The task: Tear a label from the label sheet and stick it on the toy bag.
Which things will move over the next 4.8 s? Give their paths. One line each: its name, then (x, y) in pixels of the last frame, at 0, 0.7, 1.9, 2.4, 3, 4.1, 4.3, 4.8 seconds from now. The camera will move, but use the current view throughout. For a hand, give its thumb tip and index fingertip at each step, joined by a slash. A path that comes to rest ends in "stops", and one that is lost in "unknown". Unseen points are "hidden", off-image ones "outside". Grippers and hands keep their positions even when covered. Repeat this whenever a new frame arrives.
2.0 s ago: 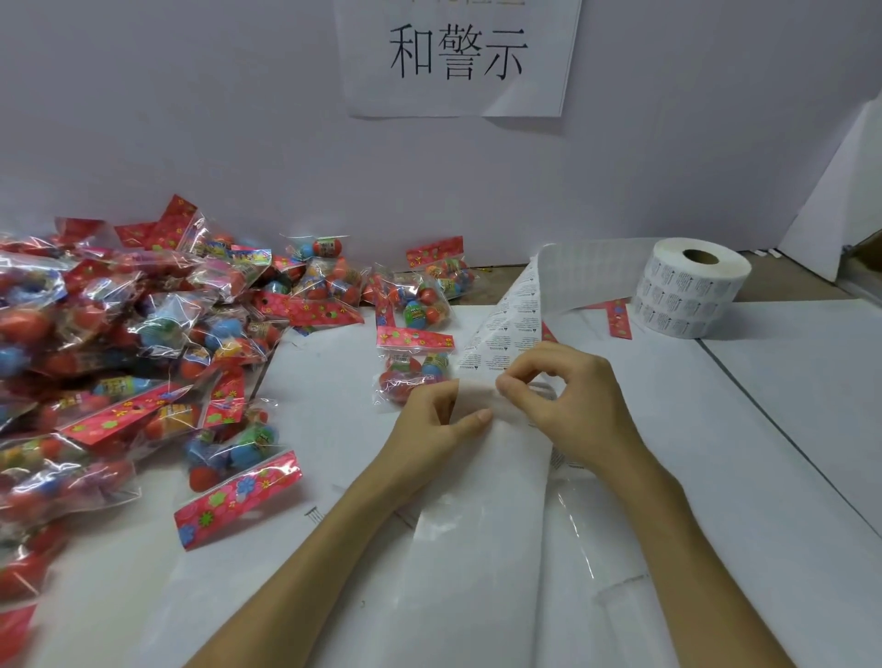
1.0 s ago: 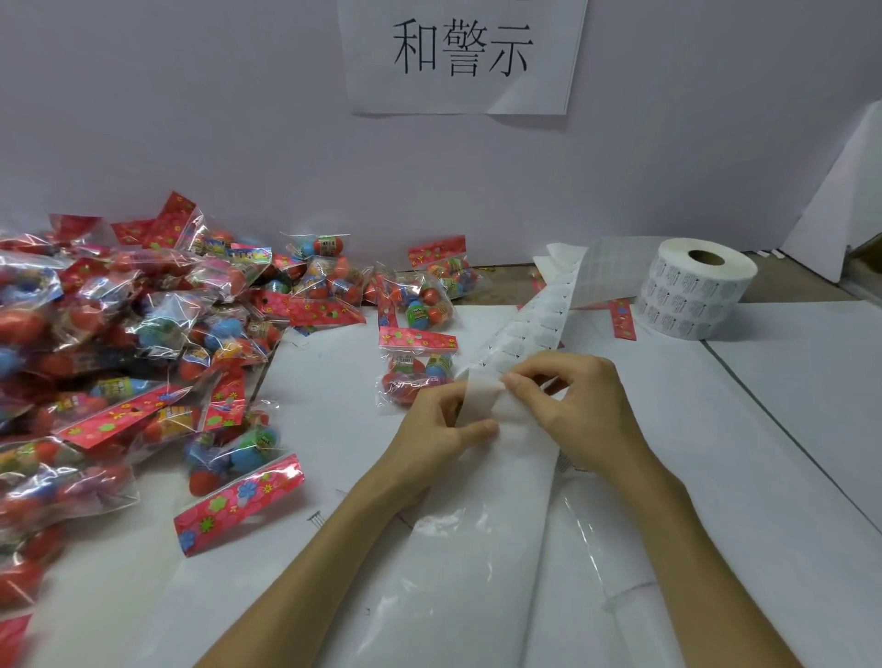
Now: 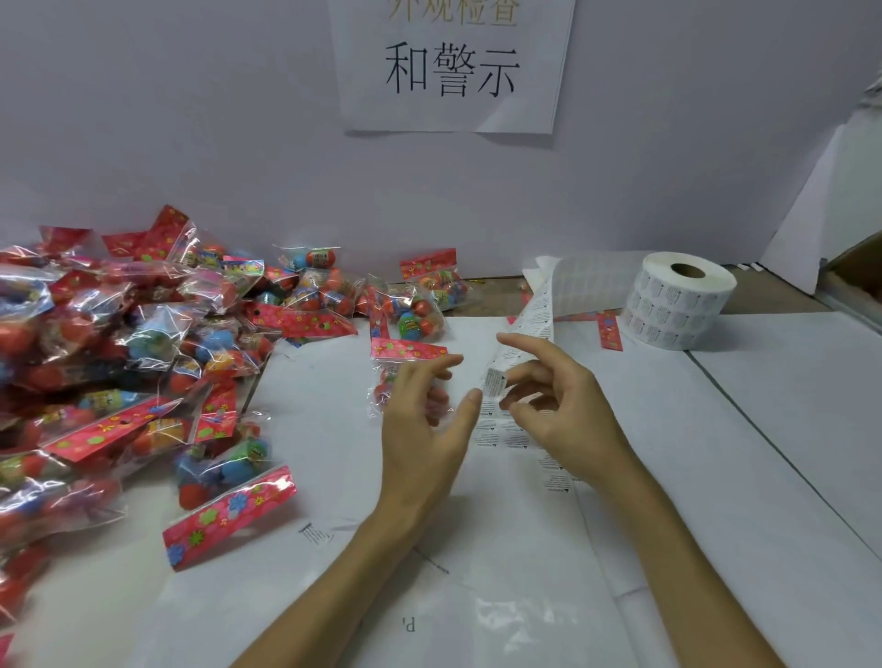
small white label: (495, 381) (483, 384) (490, 374) (505, 354) (494, 360) (470, 366) stops
clear bag of toy eggs with red header: (400, 375) (400, 375) (400, 375) (400, 375) (426, 362) (410, 354) stops
left hand: (476, 389)/(468, 362) (472, 384)/(477, 383) (475, 382)/(481, 366) (378, 359)/(351, 352) (425, 378)/(402, 362) (438, 377)/(426, 350) stops
right hand: (513, 404)/(497, 337) (488, 395)/(489, 393) (496, 376)/(487, 381) (518, 364)/(509, 362) (512, 373)/(499, 368) (493, 381)/(473, 373) stops

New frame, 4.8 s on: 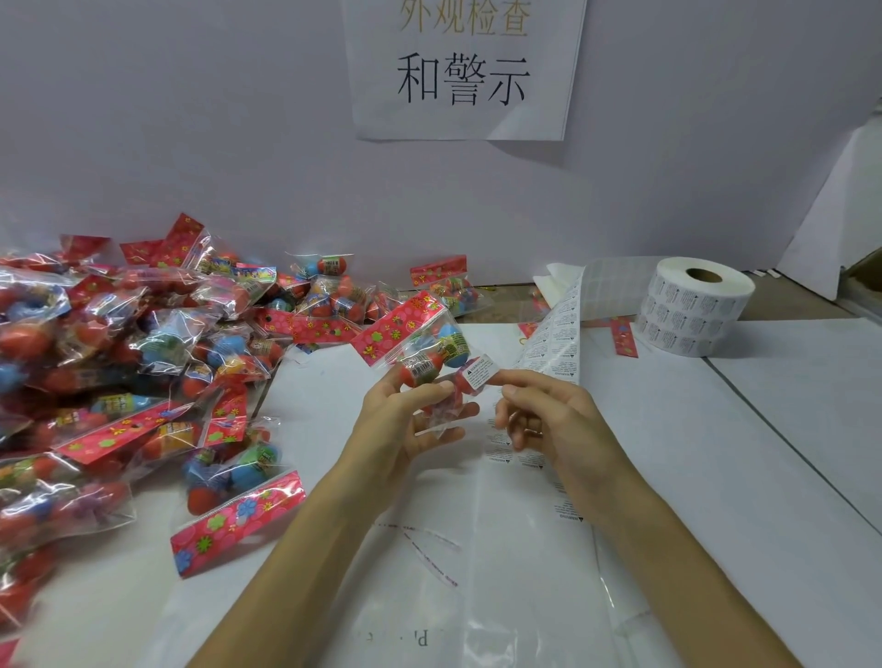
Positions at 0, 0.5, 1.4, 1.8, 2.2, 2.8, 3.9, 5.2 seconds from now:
small white label: (480, 372) (466, 375) (454, 373) (473, 380) (487, 393) (485, 398) (485, 387) (483, 388)
clear bag of toy eggs with red header: (426, 355) (416, 354) (405, 355) (423, 352) (443, 353) (447, 353) (444, 352) (450, 367)
left hand: (451, 385)/(443, 356) (458, 378)/(434, 354) (445, 378)/(428, 361) (462, 382)/(442, 360) (493, 398)/(466, 366) (482, 384)/(466, 363) (466, 366)/(460, 357) (473, 382)/(465, 368)
right hand: (504, 388)/(482, 377) (488, 400)/(467, 377) (483, 424)/(495, 340) (483, 385)/(496, 351) (488, 385)/(488, 387) (490, 385)/(487, 384) (493, 386)/(485, 383) (502, 394)/(499, 386)

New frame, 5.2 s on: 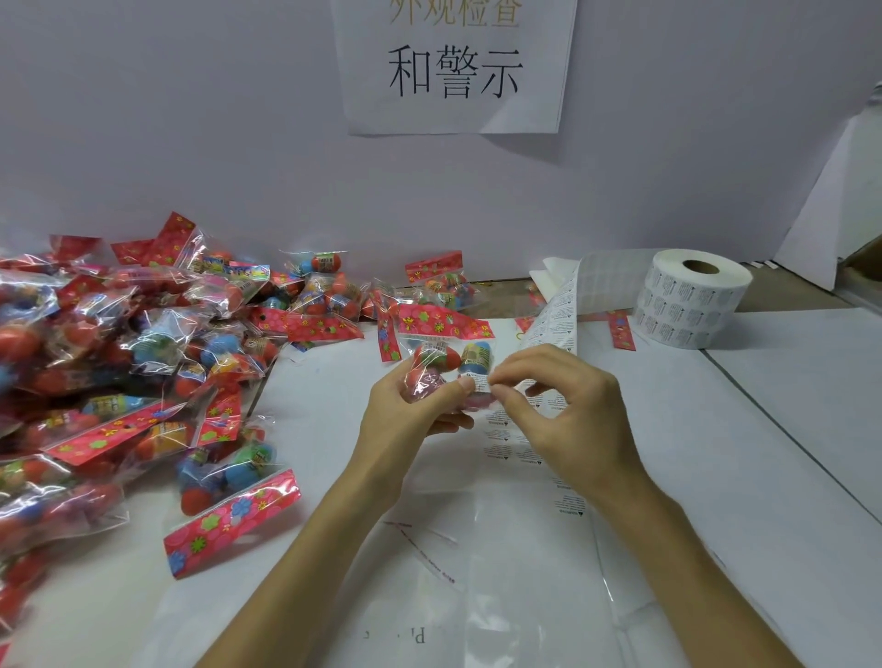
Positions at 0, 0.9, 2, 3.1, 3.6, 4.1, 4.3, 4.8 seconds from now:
clear bag of toy eggs with red header: (444, 361) (445, 358) (456, 365) (445, 351) (433, 344) (442, 351) stops
left hand: (469, 377)/(461, 363) (489, 394)/(463, 355) (503, 403)/(472, 347) (482, 386)/(462, 346) (470, 378)/(441, 348) (477, 385)/(453, 351) (476, 377)/(453, 350) (466, 369)/(445, 343)
right hand: (498, 388)/(494, 380) (501, 387)/(500, 377) (496, 395)/(502, 398) (496, 377)/(497, 385) (484, 378)/(497, 359) (485, 391)/(492, 395) (487, 383)/(491, 391) (495, 373)/(495, 383)

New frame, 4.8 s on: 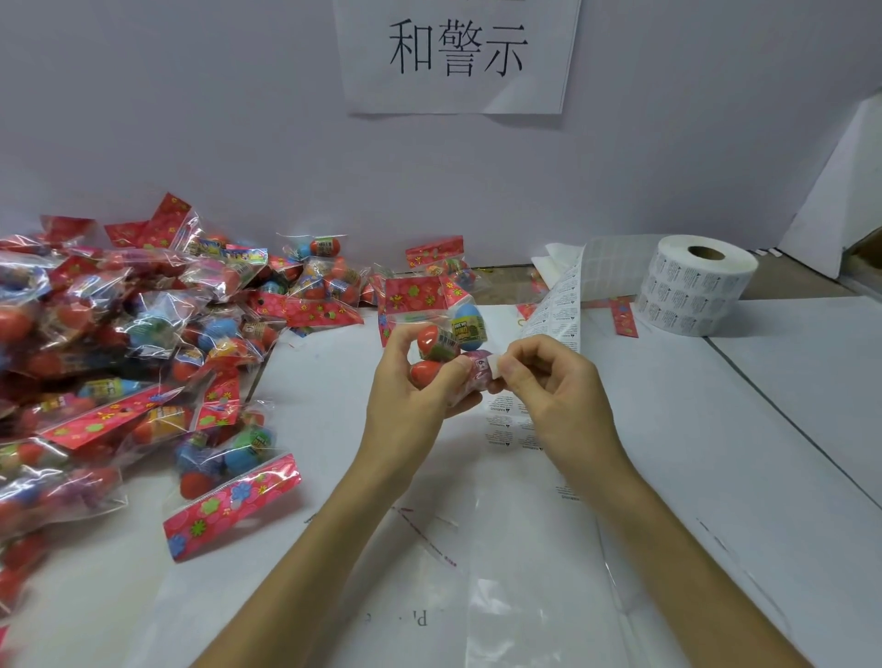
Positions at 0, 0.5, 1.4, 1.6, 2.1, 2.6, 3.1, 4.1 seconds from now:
small white label: (495, 365) (496, 364) (504, 358) (500, 360) (497, 353) (497, 366) (491, 367) (482, 383)
left hand: (468, 354)/(448, 328) (464, 355)/(446, 330) (477, 353)/(471, 332) (478, 353)/(469, 327) (483, 342)/(465, 323) (496, 384)/(470, 334) (495, 380)/(474, 332) (475, 365)/(452, 339)
right hand: (498, 358)/(498, 368) (502, 356)/(500, 364) (501, 345)/(515, 345) (491, 350)/(515, 347) (519, 341)/(510, 333) (507, 345)/(501, 344) (505, 347)/(499, 349) (479, 362)/(488, 363)

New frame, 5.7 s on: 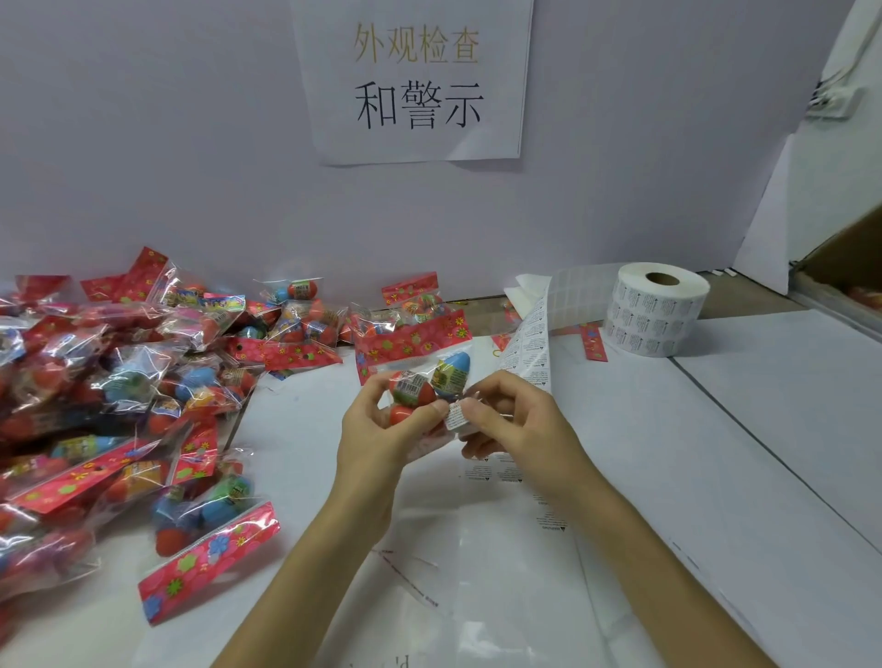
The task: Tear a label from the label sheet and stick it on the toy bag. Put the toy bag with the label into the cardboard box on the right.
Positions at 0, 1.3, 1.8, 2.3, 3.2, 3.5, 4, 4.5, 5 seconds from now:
white label sheet strip: (504, 466) (504, 466) (504, 466) (504, 466) (483, 450) (504, 459) stops
clear bag of toy eggs with red header: (423, 375) (459, 413) (539, 311) hidden hidden hidden hidden hidden hidden
clear bag of toy eggs with red header: (375, 325) (375, 325) (375, 325) (375, 325) (391, 350) (403, 326) (468, 382) (489, 420) (457, 422)
left hand: (445, 407)/(425, 378) (461, 410)/(458, 388) unknown
right hand: (463, 402)/(465, 406) (499, 381)/(499, 367) (592, 326)/(593, 320) (706, 340)/(700, 327) (395, 344)/(409, 345) (408, 349)/(430, 332) (478, 392)/(478, 398) (497, 395)/(493, 399) (506, 381)/(494, 386)

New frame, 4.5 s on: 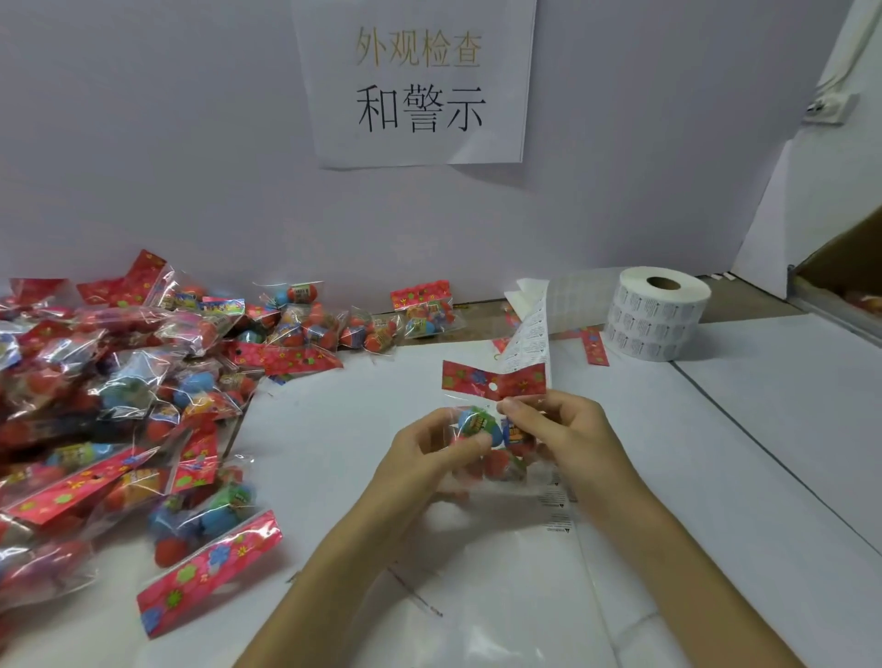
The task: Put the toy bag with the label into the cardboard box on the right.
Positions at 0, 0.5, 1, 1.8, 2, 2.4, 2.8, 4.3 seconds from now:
white label sheet strip: (524, 488) (524, 488) (506, 454) (525, 424) (515, 428) (502, 419) (493, 421) (523, 472)
clear bag of toy eggs with red header: (493, 427) (462, 429) (373, 415) (384, 424) stops
small white label: hidden hidden (504, 480) (525, 431) (513, 436) (503, 430) (496, 433) (493, 424)
left hand: (502, 438)/(492, 420) (444, 417)/(459, 417) (369, 392)/(314, 373) (512, 475)/(476, 408) (492, 479)/(471, 410) (489, 468)/(465, 404) (485, 452)/(452, 386) (467, 405)/(480, 388)
right hand: (501, 401)/(497, 405) (510, 387)/(499, 392) (535, 421)/(538, 418) (560, 381)/(555, 366) (552, 386)/(553, 366) (515, 411)/(514, 405) (482, 446)/(489, 423) (497, 436)/(496, 376)

